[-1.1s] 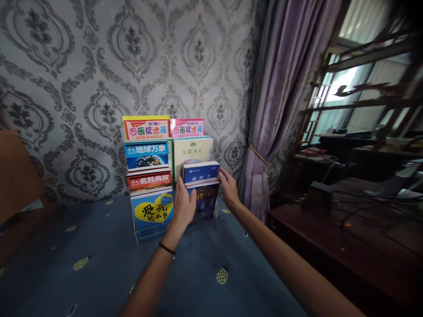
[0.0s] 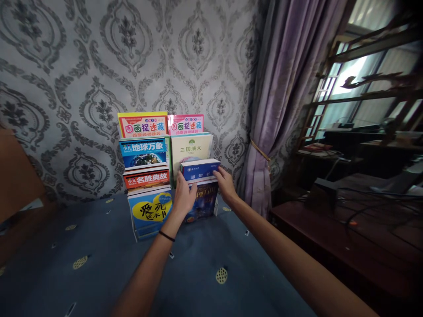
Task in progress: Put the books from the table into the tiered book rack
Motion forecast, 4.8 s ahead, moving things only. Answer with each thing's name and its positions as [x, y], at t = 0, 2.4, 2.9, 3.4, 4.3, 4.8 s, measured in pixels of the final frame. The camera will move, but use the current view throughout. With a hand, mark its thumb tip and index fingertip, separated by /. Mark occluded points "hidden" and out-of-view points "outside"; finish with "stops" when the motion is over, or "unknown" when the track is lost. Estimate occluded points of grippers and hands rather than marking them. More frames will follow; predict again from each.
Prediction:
right hand: [213, 171]/[209, 169] [213, 172]/[208, 169] [213, 173]/[207, 168] [213, 178]/[207, 169] [214, 175]/[210, 162] [198, 249]/[195, 238]

